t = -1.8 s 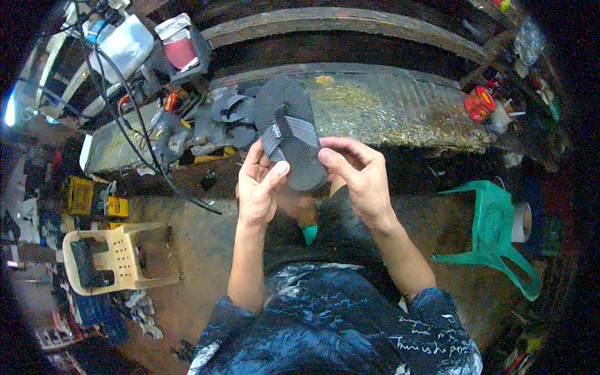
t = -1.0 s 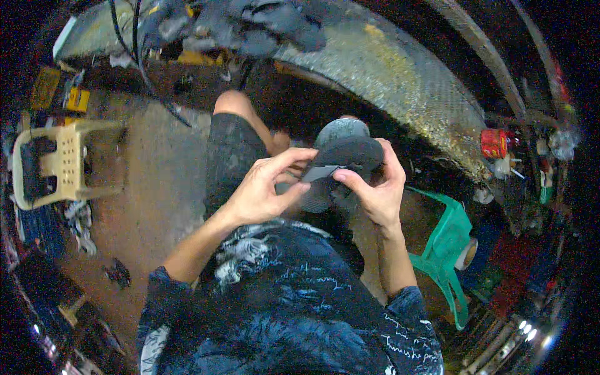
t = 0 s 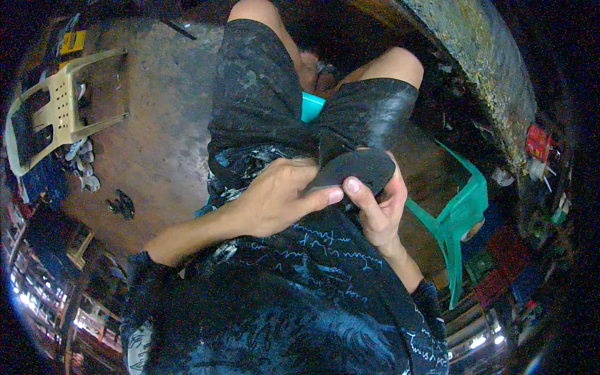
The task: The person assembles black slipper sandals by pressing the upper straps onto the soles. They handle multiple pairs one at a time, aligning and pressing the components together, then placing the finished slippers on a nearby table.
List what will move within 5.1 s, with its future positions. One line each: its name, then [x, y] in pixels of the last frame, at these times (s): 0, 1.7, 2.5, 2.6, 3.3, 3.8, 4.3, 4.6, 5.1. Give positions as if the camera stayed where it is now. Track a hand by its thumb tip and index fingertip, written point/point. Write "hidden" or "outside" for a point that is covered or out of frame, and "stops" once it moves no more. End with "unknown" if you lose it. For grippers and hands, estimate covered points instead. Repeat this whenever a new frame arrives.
black slipper with wide grey strap: [354, 175] [390, 113] [378, 109] [380, 110] [439, 98] [420, 145] [349, 105] [349, 64] [419, 2]
left hand: [337, 208]/[326, 184] [390, 102]/[392, 99] [375, 93]/[382, 70] [377, 94]/[384, 73] [402, 86]/[381, 50] [399, 110]/[395, 126] [330, 44]/[356, 78] [323, 40]/[322, 36] unknown
right hand: [347, 183]/[360, 155] [412, 104]/[414, 77] [391, 90]/[404, 71] [395, 91]/[405, 74] [484, 107]/[455, 85] [450, 120]/[419, 106] [407, 78]/[376, 88] [382, 70]/[372, 61] [455, 20]/[447, 15]

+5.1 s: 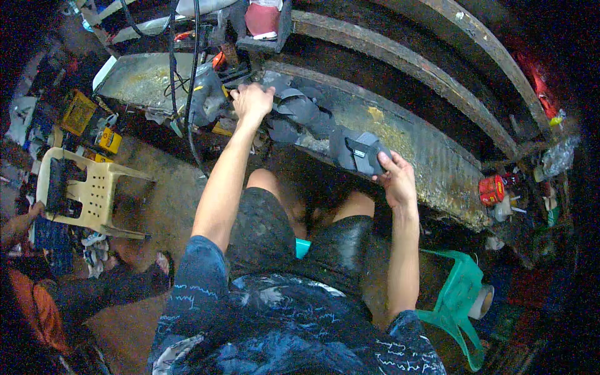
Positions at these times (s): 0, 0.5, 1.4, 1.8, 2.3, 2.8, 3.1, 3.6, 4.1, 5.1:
black slipper with wide grey strap: [359, 151] [340, 120] hidden hidden hidden hidden hidden hidden hidden hidden
black slipper with wide grey strap: [298, 106] [292, 68] hidden hidden hidden hidden hidden hidden hidden hidden
black slipper with white strap: hidden hidden hidden hidden hidden hidden [262, 278] [306, 252] [206, 270] [299, 98]
black slipper with white strap: hidden hidden hidden [245, 240] [245, 240] [245, 240] [245, 240] [282, 241] [174, 246] [332, 99]
black flip-flop with black strap: [249, 273] [249, 273] [249, 273] [249, 273] [255, 268] [258, 274] [260, 278] [264, 284] hidden hidden
left hand: [273, 87]/[257, 83] [267, 65]/[257, 71] [274, 140]/[267, 134] [242, 285]/[244, 289] [266, 262]/[250, 278] [302, 266]/[299, 262] [269, 279]/[263, 275] [310, 248]/[304, 247] [201, 277]/[197, 269] [296, 102]/[277, 97]
right hand: [381, 153]/[378, 150] [364, 110]/[359, 109] [353, 103]/[357, 102] [332, 193]/[335, 187] [372, 220]/[375, 202] [355, 236]/[359, 225] [353, 236]/[359, 226] [350, 239]/[357, 230] [242, 249]/[237, 216] [336, 106]/[349, 105]

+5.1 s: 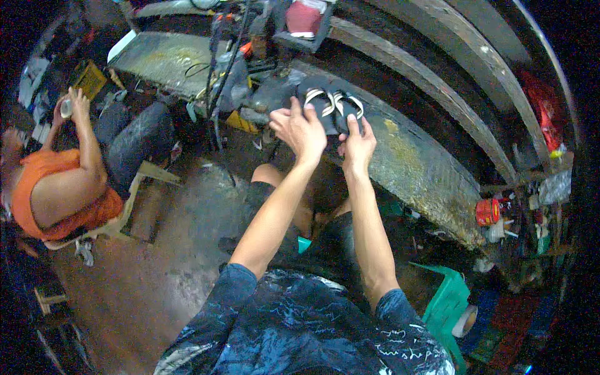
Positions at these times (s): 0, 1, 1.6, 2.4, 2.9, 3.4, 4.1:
black flip-flop with black strap: hidden [252, 270] [251, 263] [224, 236] [321, 87] [307, 98] [331, 149]
black flip-flop with black strap: [208, 240] [208, 240] [227, 245] [294, 186] [330, 124] [322, 130] [353, 167]
left hand: [313, 107]/[295, 99] [238, 269]/[230, 265] [243, 260]/[237, 252] [225, 212]/[224, 197] [351, 84]/[352, 88] [338, 84]/[329, 90] [339, 114]/[336, 125]
right hand: [350, 116]/[360, 116] [368, 210]/[373, 211] [369, 220]/[377, 219] [303, 179]/[301, 175] [349, 132]/[351, 120] [340, 143]/[337, 148] [360, 137]/[340, 139]

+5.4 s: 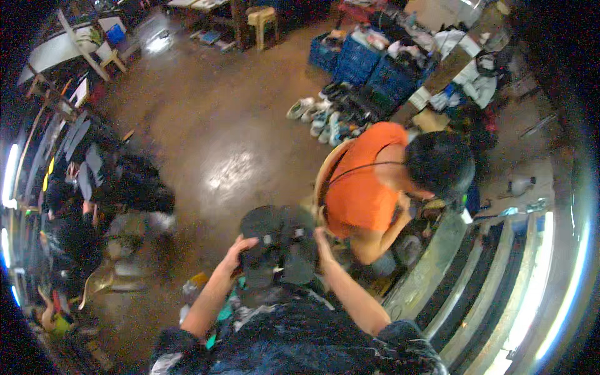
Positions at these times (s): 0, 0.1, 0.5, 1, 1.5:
black flip-flop with black strap: [260, 244] [256, 241] [228, 173] [224, 133] [275, 167]
black flip-flop with black strap: [297, 244] [294, 240] [263, 178] [248, 160] [256, 182]
left hand: [263, 239]/[265, 229] [250, 234]/[260, 232] [216, 175]/[231, 178] [215, 118]/[228, 129] [250, 139]/[262, 154]
right hand: [333, 227]/[305, 229] [317, 218]/[292, 228] [293, 162]/[267, 171] [247, 305]/[239, 299] [177, 326]/[178, 309]

